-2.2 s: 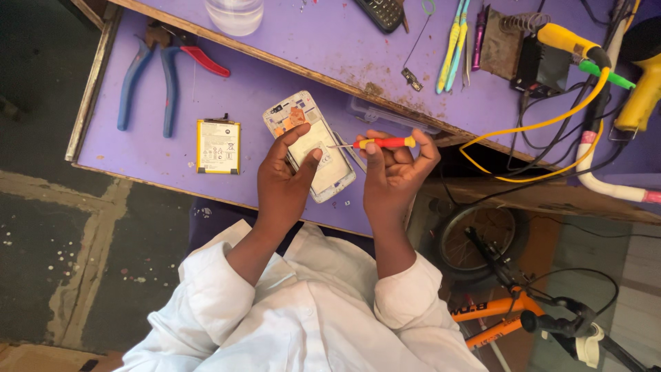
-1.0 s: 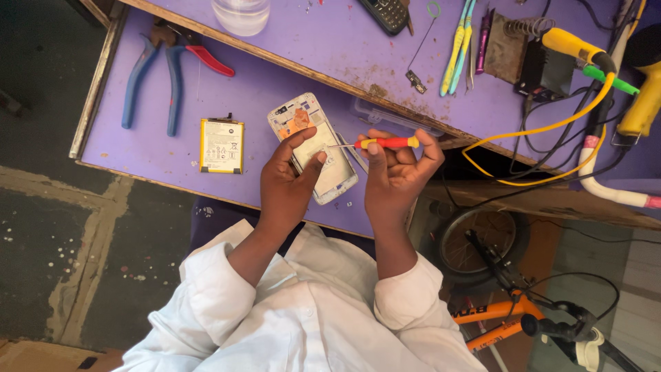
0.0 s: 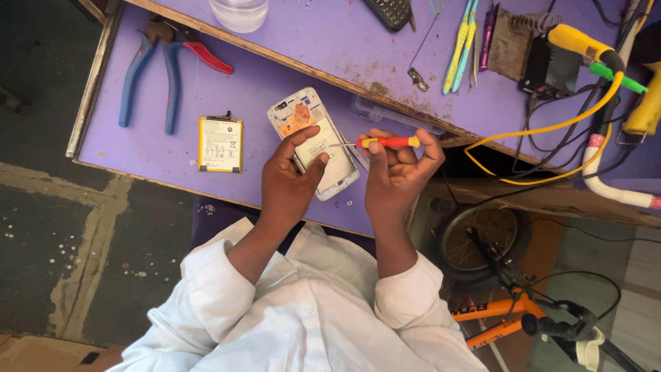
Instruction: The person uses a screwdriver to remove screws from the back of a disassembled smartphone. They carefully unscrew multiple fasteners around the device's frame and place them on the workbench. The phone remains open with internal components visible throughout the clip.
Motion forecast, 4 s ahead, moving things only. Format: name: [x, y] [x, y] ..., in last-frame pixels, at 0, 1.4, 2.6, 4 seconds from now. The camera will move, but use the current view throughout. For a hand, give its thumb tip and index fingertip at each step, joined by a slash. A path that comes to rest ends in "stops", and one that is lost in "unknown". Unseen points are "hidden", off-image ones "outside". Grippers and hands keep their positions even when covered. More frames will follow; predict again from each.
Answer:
white disassembled smartphone: [313, 144] [312, 148] [297, 142] [288, 125]
red and yellow screwdriver: [386, 143] [371, 172] [328, 161] [331, 137]
left hand: [327, 160]/[320, 129] [317, 163]/[318, 135] [302, 158]/[295, 123] [304, 142]/[299, 122]
right hand: [374, 146]/[416, 130] [344, 163]/[346, 155] [320, 167]/[319, 149] [320, 140]/[313, 130]

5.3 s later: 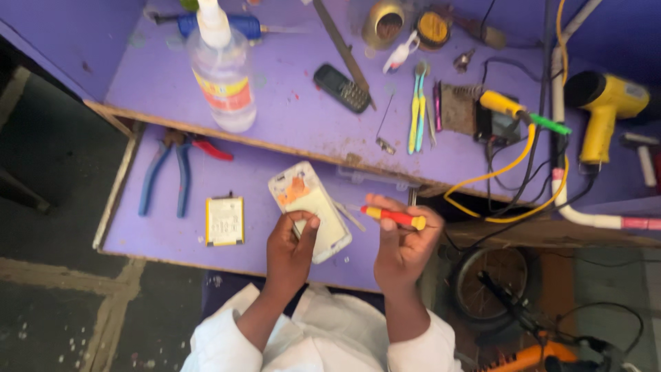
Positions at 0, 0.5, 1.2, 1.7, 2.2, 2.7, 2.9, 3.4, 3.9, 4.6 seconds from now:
white disassembled smartphone: [310, 212] [317, 210] [318, 214] [317, 217] [320, 219] [323, 214] [316, 202] [313, 199] stops
red and yellow screwdriver: [391, 216] [385, 218] [377, 217] [376, 218] [375, 214] [395, 214] [399, 228] [380, 241] [372, 237] [358, 238]
left hand: [316, 222]/[315, 221] [325, 225]/[322, 219] [324, 228]/[322, 223] [324, 229]/[322, 224] [328, 230]/[328, 220] [325, 226]/[325, 203] [319, 226]/[310, 194] stops
right hand: [384, 222]/[409, 207] [380, 220]/[413, 206] [373, 222]/[404, 203] [370, 222]/[400, 201] [360, 224]/[406, 198] [378, 223]/[428, 203] [379, 234]/[434, 221] [362, 250]/[409, 240] [353, 246]/[398, 234] [362, 244]/[385, 238]

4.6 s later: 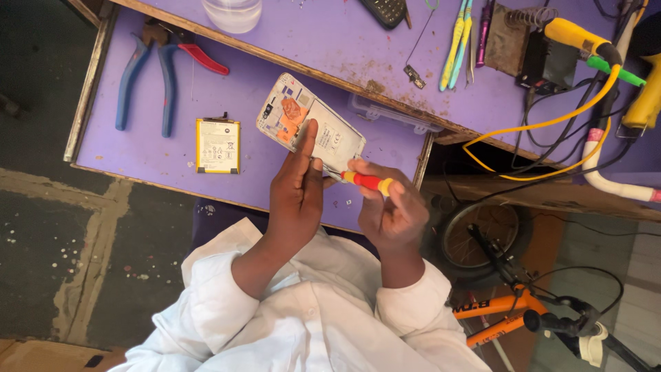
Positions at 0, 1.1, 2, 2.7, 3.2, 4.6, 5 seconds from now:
white disassembled smartphone: [312, 127] [310, 131] [319, 139] [325, 141] [317, 139] [313, 146] [313, 140]
red and yellow screwdriver: [364, 181] [361, 175] [368, 179] [378, 177] [367, 181] [354, 179] [351, 175]
left hand: [317, 162]/[313, 121] [314, 162]/[310, 122] [323, 171]/[319, 131] [328, 174]/[326, 134] [321, 170]/[317, 130] [317, 172]/[310, 135] [317, 168]/[308, 130]
right hand: [366, 188]/[396, 184] [364, 190]/[392, 176] [358, 193]/[398, 174] [374, 196]/[396, 166] [351, 188]/[393, 167] [340, 185]/[373, 172] [344, 178]/[371, 165]

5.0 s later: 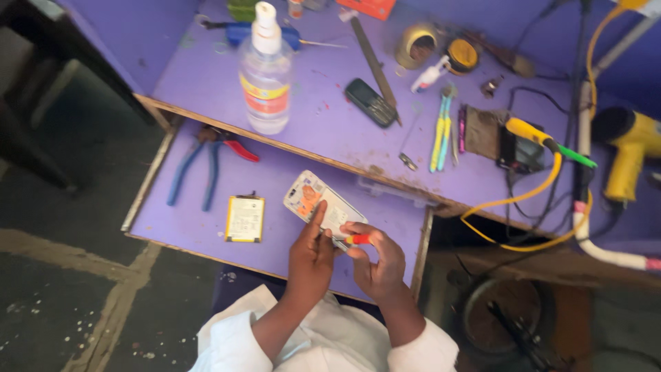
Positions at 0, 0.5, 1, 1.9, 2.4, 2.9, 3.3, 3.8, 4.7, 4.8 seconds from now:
white disassembled smartphone: [325, 211] [316, 209] [310, 216] [310, 220] [288, 213] [259, 198] [249, 203] [281, 206] [298, 219] [294, 216]
red and yellow screwdriver: [357, 239] [343, 239] [388, 230] [409, 225] [366, 117] [295, 88] [296, 93] [337, 224] [342, 234] [344, 226]
left hand: [329, 234]/[322, 203] [320, 231]/[314, 200] [311, 231]/[314, 211] [307, 224]/[312, 215] [289, 217]/[291, 207] [260, 201]/[263, 192] [248, 206]/[251, 197] [303, 230]/[300, 215] [316, 237]/[313, 229] [310, 235]/[308, 228]
right hand: [352, 242]/[373, 230] [335, 245]/[357, 235] [389, 236]/[415, 210] [420, 217]/[400, 221] [344, 122]/[347, 117] [274, 94]/[288, 92] [285, 94]/[294, 96] [320, 225]/[318, 232] [327, 232]/[323, 236] [335, 230]/[326, 223]

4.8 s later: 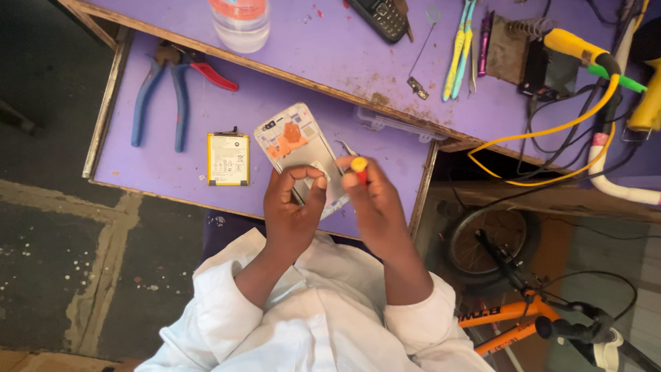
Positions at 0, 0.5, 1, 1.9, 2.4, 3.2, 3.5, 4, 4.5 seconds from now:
white disassembled smartphone: [303, 162] [302, 158] [302, 158] [300, 157] [314, 162] [313, 162] [311, 162] [312, 163] [324, 167]
red and yellow screwdriver: [360, 173] [395, 188] [370, 183] [361, 174] [369, 174] [352, 163] [349, 161] [340, 168] [351, 165]
left hand: [322, 183]/[318, 175] [320, 179]/[317, 170] [329, 184]/[320, 175] [327, 182]/[318, 169] [330, 184]/[329, 174] [330, 183]/[326, 157] [328, 183]/[324, 156] [329, 182]/[322, 160] [338, 186]/[333, 161]
right hand: [351, 177]/[340, 169] [380, 194]/[430, 176] [354, 189]/[399, 179] [347, 184]/[389, 167] [351, 179]/[401, 171] [336, 170]/[379, 161] [333, 168]/[374, 160] [346, 174]/[369, 163] [352, 182]/[385, 170]

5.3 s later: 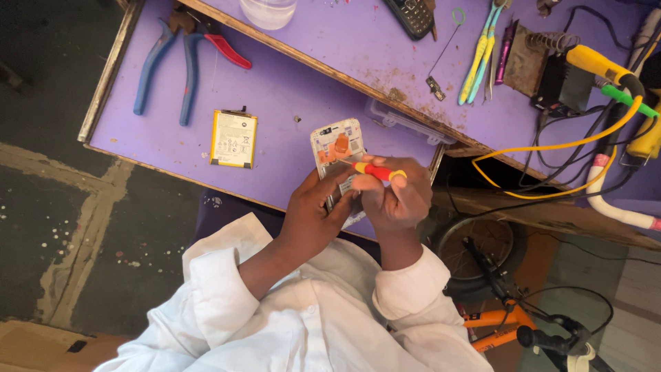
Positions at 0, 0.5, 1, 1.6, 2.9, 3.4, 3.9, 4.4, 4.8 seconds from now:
white disassembled smartphone: [343, 174] [353, 177] [353, 183] [353, 186] [351, 192] [353, 194] [354, 190] [329, 182] [295, 169]
red and yellow screwdriver: [376, 172] [393, 168] [389, 181] [385, 184] [378, 179] [386, 189] [394, 185] [377, 69] outside
left hand: [351, 196]/[351, 167] [360, 198]/[362, 170] [362, 203]/[363, 173] [360, 204]/[359, 177] [356, 206]/[356, 177] [362, 208]/[364, 185] [362, 206]/[366, 183] [334, 195]/[337, 181] [300, 182]/[304, 171]
right hand: [356, 180]/[400, 172] [380, 178]/[411, 164] [377, 183]/[392, 169] [359, 186]/[394, 182] [356, 179]/[387, 176] [374, 186]/[409, 188] [377, 185]/[425, 191] [364, 66]/[369, 54] outside

